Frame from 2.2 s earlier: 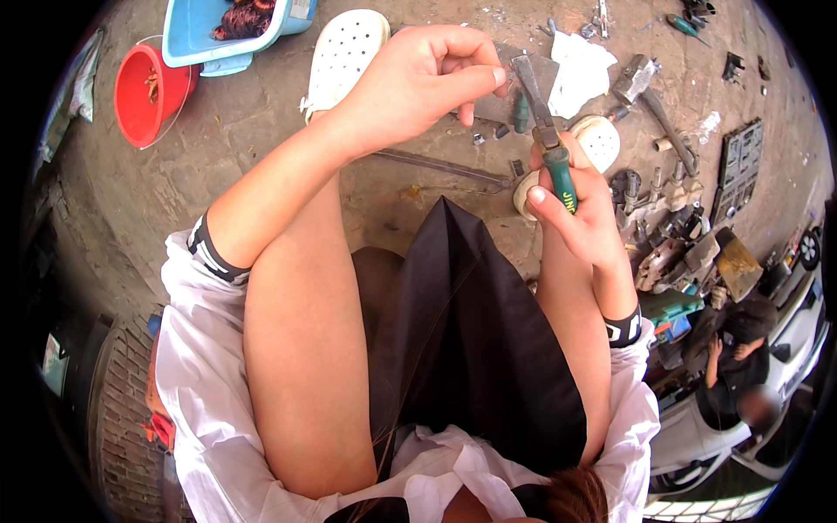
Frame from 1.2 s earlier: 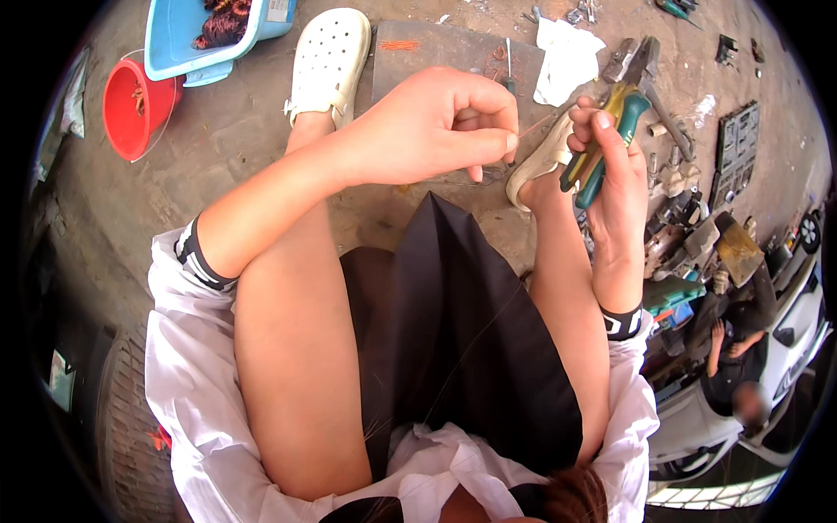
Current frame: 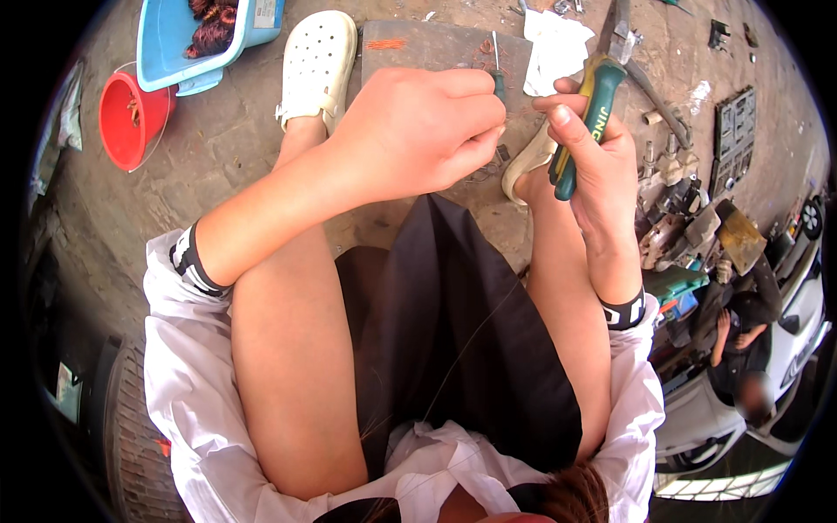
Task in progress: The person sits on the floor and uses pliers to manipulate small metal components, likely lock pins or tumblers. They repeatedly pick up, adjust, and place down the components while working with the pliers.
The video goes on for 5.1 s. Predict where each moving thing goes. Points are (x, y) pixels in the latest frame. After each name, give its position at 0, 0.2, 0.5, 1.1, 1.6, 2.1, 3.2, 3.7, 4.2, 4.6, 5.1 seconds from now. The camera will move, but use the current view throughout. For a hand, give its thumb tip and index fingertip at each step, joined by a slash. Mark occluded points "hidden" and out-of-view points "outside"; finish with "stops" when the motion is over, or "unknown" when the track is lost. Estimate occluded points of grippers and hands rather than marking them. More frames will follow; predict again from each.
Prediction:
green and yellow pliers: (598, 92) (592, 92) (598, 94) (532, 112) (512, 124) (544, 99) (554, 104) (545, 101) (545, 100) (539, 96) (522, 57)
thin copper wire piece: (521, 115) (519, 114) (524, 121) (481, 42) (457, 40) (398, 37) hidden hidden hidden hidden hidden
left hand: (485, 126)/(484, 124) (494, 137)/(498, 126) (512, 128)/(517, 130) (460, 53)/(468, 53) (448, 50)/(450, 52) (397, 38)/(390, 38) (329, 167)/(303, 172) (336, 180)/(305, 176) (329, 197)/(298, 194) (332, 193)/(297, 194) (335, 172)/(303, 172)
right hand: (547, 111)/(544, 103) (538, 114)/(537, 109) (538, 120)/(535, 115) (519, 168)/(507, 163) (511, 175)/(504, 168) (528, 147)/(533, 153) (536, 143)/(537, 146) (529, 143)/(533, 147) (527, 142)/(539, 153) (523, 139)/(533, 142) (491, 94)/(514, 92)

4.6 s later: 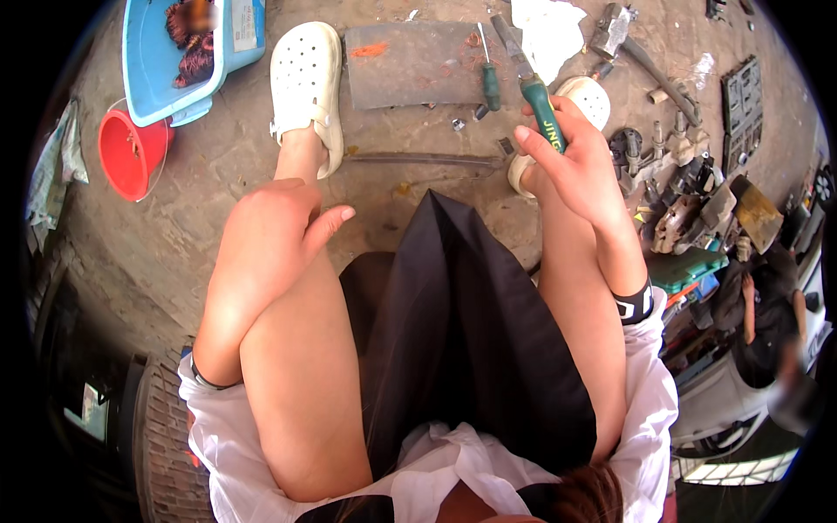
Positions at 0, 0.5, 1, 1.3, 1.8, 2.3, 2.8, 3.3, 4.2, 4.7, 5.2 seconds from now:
green and yellow pliers: (532, 86) (513, 46) (556, 53) (498, 50) (530, 47) (510, 44) (508, 44) (526, 80) (534, 79) (577, 67) (522, 115)
green-handled screwdriver: (489, 73) (489, 73) (527, 65) hidden hidden hidden hidden hidden hidden hidden hidden
thin copper wire piece: hidden hidden hidden hidden hidden hidden hidden (497, 101) (485, 107) (509, 121) (442, 45)
left hand: (331, 208)/(298, 213) (331, 187)/(301, 190) (327, 199)/(298, 204) (324, 187)/(298, 191) (327, 196)/(304, 196) (320, 174)/(300, 177) (342, 176)/(331, 167) (483, 115)/(506, 95) (486, 123)/(464, 134) (494, 156)/(480, 164) (440, 73)/(427, 96)
right hand: (519, 134)/(531, 135) (485, 88)/(509, 83) (516, 82)/(535, 71) (484, 89)/(502, 79) (505, 79)/(514, 74) (492, 80)/(512, 72) (492, 81)/(508, 73) (503, 106)/(498, 107) (503, 98)/(485, 89) (532, 84)/(525, 76) (509, 192)/(509, 174)

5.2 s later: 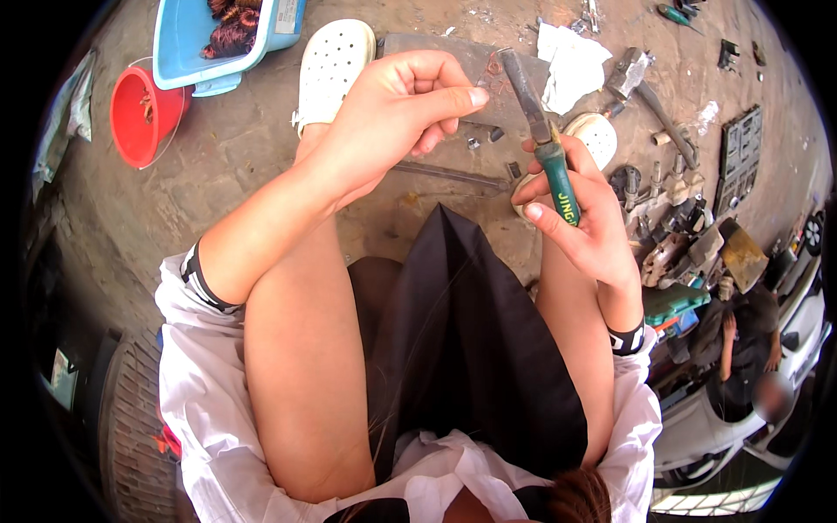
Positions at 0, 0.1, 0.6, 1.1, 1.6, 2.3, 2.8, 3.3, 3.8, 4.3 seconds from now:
green and yellow pliers: (547, 144) (537, 152) (528, 152) (576, 128) (577, 112) (571, 108) (577, 107) (591, 109) (576, 110) (571, 111)
thin copper wire piece: (489, 68) (481, 71) (470, 78) (499, 104) (520, 153) (517, 155) (527, 157) (487, 124) (406, 57) hidden
left hand: (487, 95)/(471, 113) (484, 92)/(466, 111) (478, 91)/(458, 107) (486, 128)/(468, 134) (506, 174)/(487, 173) (502, 177)/(483, 176) (509, 170)/(506, 169) (472, 122)/(464, 122) (398, 64)/(386, 60) (466, 92)/(467, 85)
right hand: (526, 212)/(527, 196) (521, 217)/(525, 201) (517, 217)/(522, 202) (541, 180)/(534, 169) (535, 146)/(532, 136) (534, 147)/(529, 142) (539, 141)/(539, 135) (551, 129)/(543, 127) (547, 130)/(539, 132) (542, 132)/(537, 131)

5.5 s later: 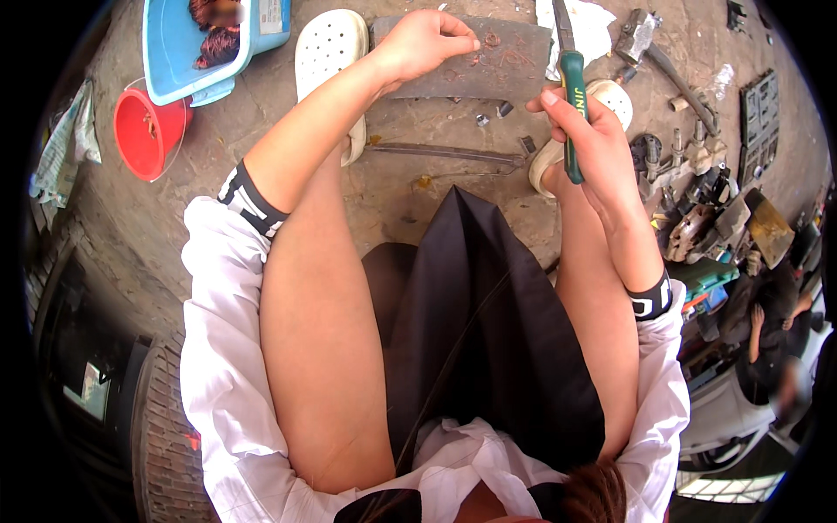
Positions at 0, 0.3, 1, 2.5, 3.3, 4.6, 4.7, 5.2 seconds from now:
green and yellow pliers: (572, 76) (569, 75) (566, 74) (595, 89) (549, 114) (562, 106) stops
thin copper wire piece: hidden hidden (468, 58) (555, 90) (501, 19) stops
left hand: (469, 47)/(464, 52) (456, 51)/(449, 49) (464, 47)/(463, 53) (529, 101)/(531, 94) (487, 30)/(489, 27) (489, 23)/(486, 17) (486, 25)/(484, 21) (475, 32)/(475, 31)
right hand: (544, 95)/(531, 96) (543, 96)/(531, 95) (537, 95)/(533, 99) (568, 92)/(562, 87) (544, 204)/(528, 195) (549, 174)/(527, 166) (549, 167)/(525, 154) (546, 183)/(523, 165)

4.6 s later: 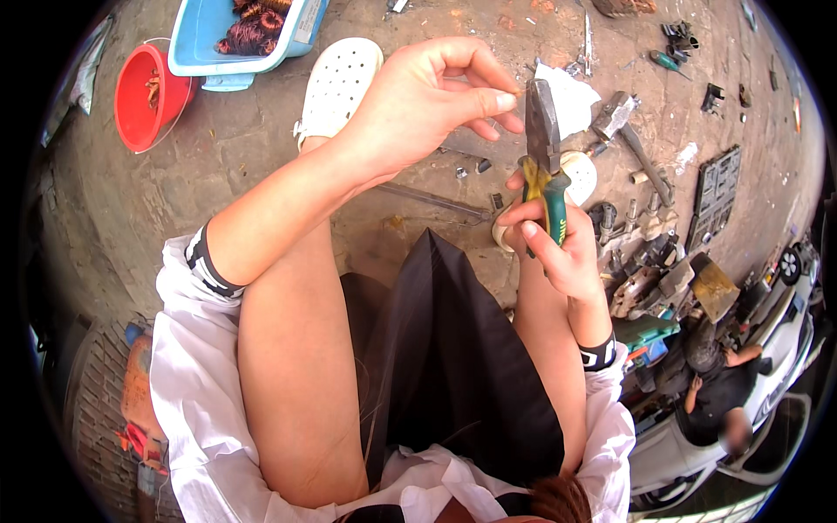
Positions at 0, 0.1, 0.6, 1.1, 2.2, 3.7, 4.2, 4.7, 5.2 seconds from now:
green and yellow pliers: (545, 175) (546, 173) (547, 178) (539, 181) (540, 179) (583, 158) (605, 164) (596, 162) (586, 161)
thin copper wire piece: (522, 94) (521, 94) (518, 93) (512, 101) (517, 99) (535, 216) (551, 195) (547, 183) (544, 176)
left hand: (515, 100)/(512, 94) (512, 100)/(510, 96) (498, 103)/(498, 101) (503, 112)/(500, 108) (509, 113)/(511, 109) (522, 225)/(518, 229) (537, 206)/(535, 208) (529, 187)/(528, 184) (533, 182)/(528, 188)
right hand: (524, 230)/(507, 221) (525, 225)/(507, 211) (520, 238)/(503, 220) (522, 222)/(511, 206) (523, 227)/(508, 212) (544, 213)/(534, 193) (562, 186)/(556, 180) (556, 174)/(550, 173) (547, 179)/(543, 173)

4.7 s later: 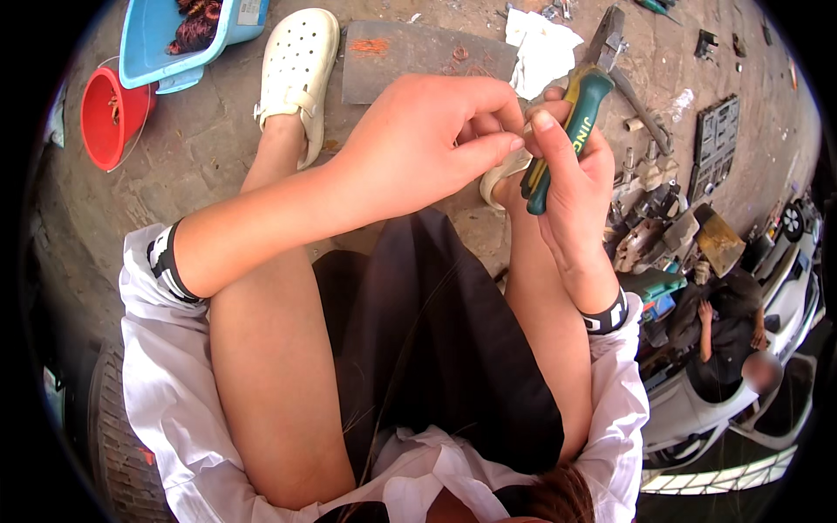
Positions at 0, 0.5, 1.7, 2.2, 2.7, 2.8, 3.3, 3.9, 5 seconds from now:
green and yellow pliers: (581, 102) (569, 102) (570, 102) (576, 103) (570, 103) (569, 103) (565, 109) (559, 104) (556, 112)
thin copper wire piece: (526, 129) (521, 122) (518, 128) (520, 124) (514, 125) (513, 122) (369, 44) (374, 45) hidden
left hand: (504, 136)/(504, 133) (507, 129)/(503, 137) (511, 131)/(505, 150) (496, 138)/(495, 141) (492, 132)/(488, 134) (487, 128)/(482, 130) (356, 47)/(359, 40) (368, 52)/(365, 41) (419, 75)/(423, 65)

